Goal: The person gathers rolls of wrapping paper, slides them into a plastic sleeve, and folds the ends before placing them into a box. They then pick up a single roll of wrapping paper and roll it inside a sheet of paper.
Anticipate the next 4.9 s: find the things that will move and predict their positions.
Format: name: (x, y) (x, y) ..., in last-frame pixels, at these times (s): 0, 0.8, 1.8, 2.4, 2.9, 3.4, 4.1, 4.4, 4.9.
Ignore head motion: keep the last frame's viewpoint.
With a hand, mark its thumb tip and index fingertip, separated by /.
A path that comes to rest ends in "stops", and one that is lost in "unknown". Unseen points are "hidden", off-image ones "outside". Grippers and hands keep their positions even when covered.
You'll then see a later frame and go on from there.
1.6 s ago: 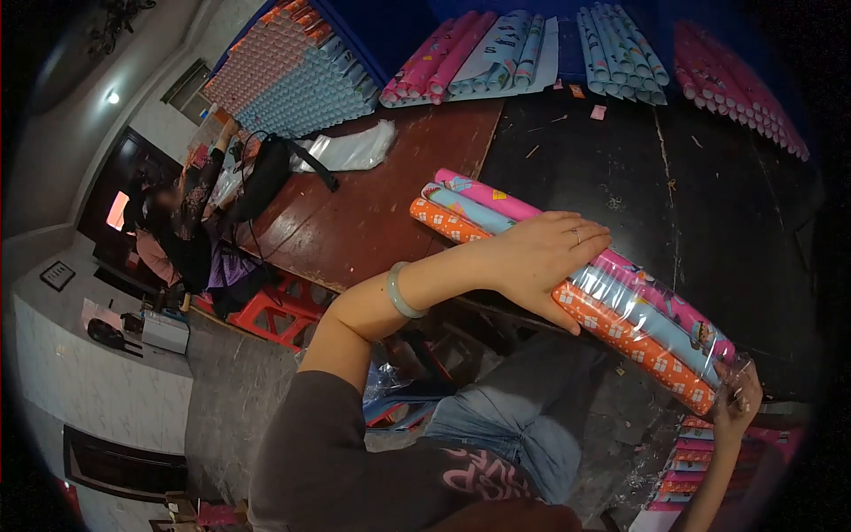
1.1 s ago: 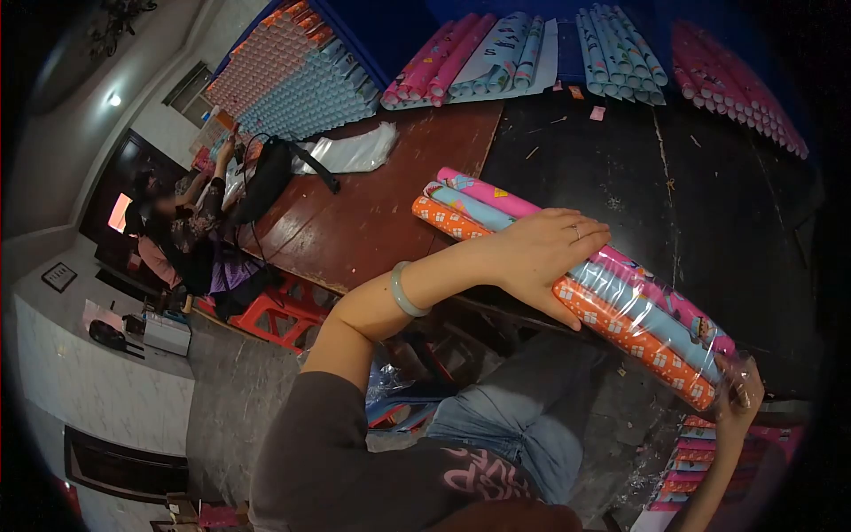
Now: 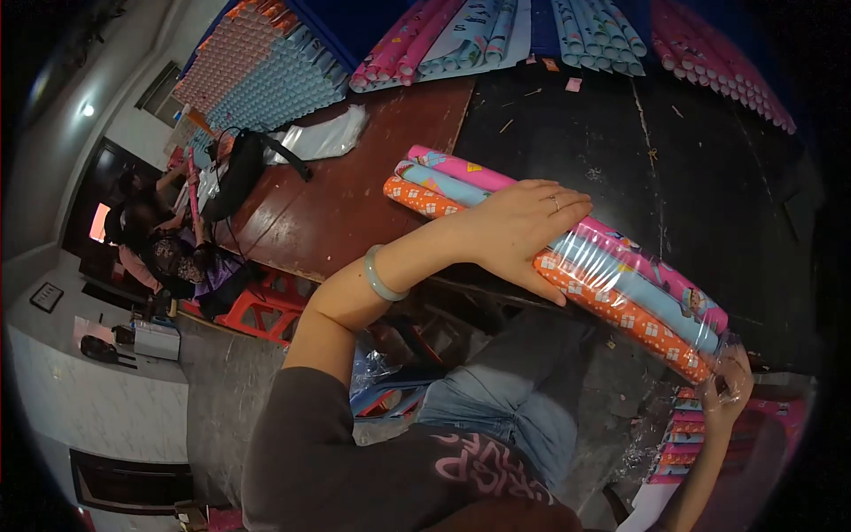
three wrapping paper rolls in a clear plastic sleeve: (565, 249) (587, 260) (577, 258) (571, 255) (562, 251) (554, 249) (556, 253) (562, 259) (558, 249)
right hand: (700, 378)/(709, 359) (698, 370)/(708, 371) (752, 414)/(737, 360) (729, 372)/(723, 353) (741, 369)/(715, 344) (733, 375)/(715, 329) (730, 365)/(733, 352) (728, 358)/(725, 349) (722, 352)/(719, 348)

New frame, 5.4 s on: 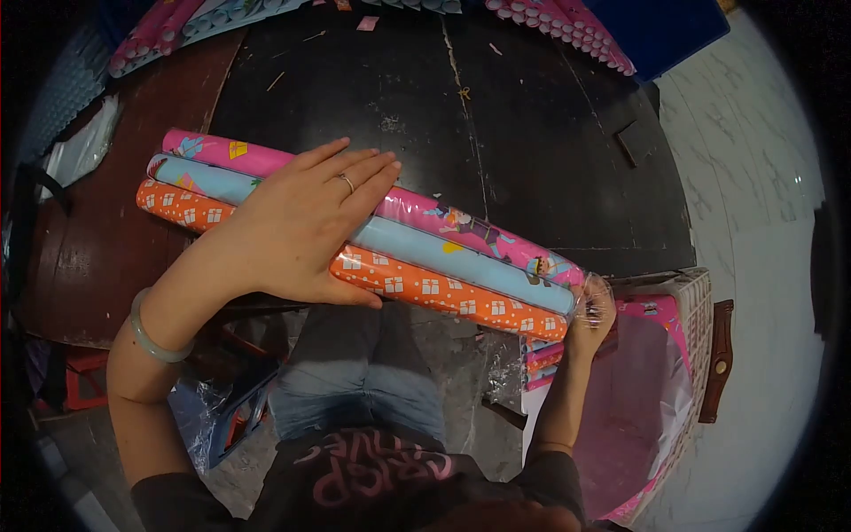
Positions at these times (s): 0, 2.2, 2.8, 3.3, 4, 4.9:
three wrapping paper rolls in a clear plastic sleeve: (360, 229) (360, 230) (361, 231) (360, 230) (366, 231) (377, 236)

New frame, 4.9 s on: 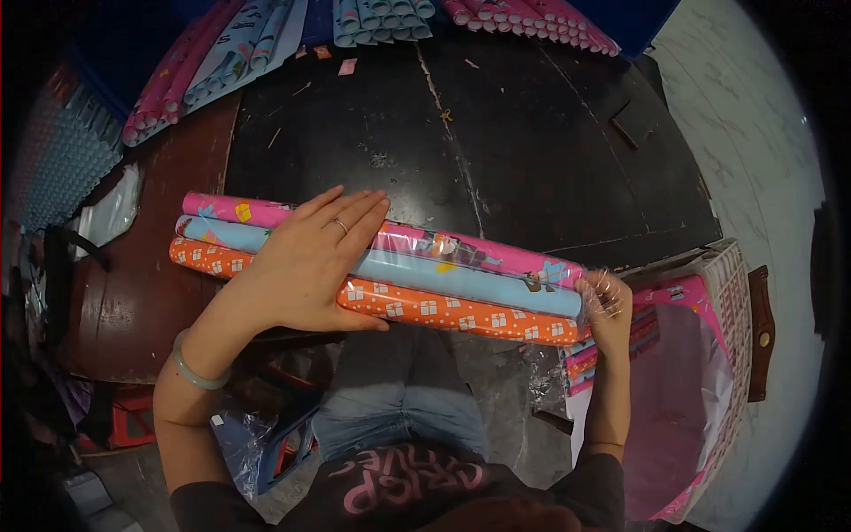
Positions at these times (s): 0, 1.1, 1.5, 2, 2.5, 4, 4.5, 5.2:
three wrapping paper rolls in a clear plastic sleeve: (379, 265) (400, 303) (431, 318) (432, 322) (423, 322) outside outside outside
left hand: (378, 322)/(383, 203) (388, 359)/(408, 236) (353, 329)/(381, 223) (347, 319)/(416, 251) (329, 314)/(407, 245) unknown
right hand: (576, 284)/(574, 286) (604, 381)/(592, 334) (612, 411)/(604, 359) (575, 373)/(560, 337) (562, 350)/(538, 322) (517, 193)/(539, 106) (496, 154)/(480, 103) (478, 171)/(466, 117)

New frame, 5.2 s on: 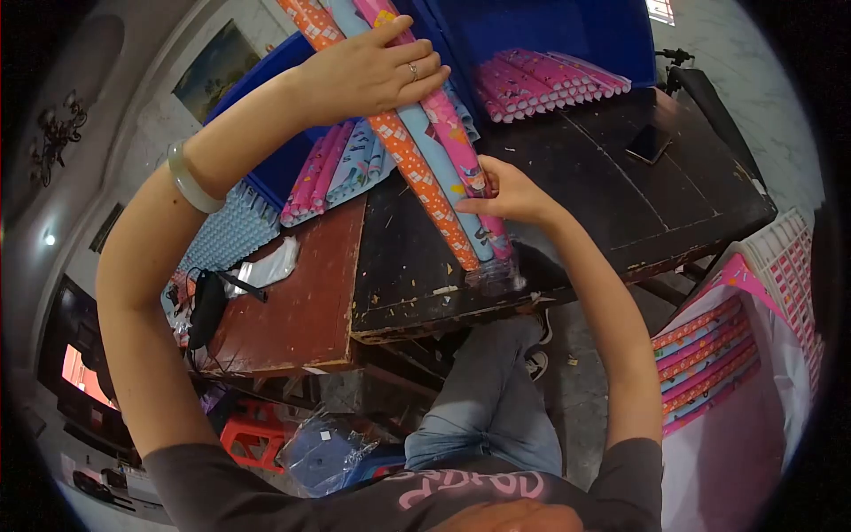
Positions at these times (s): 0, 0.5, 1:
three wrapping paper rolls in a clear plastic sleeve: (412, 117) (400, 81) (391, 90)
left hand: (401, 82)/(446, 68) (367, 146)/(313, 76) (369, 65)/(372, 57)
right hand: (458, 206)/(453, 182) (442, 197)/(446, 177) (444, 203)/(442, 182)

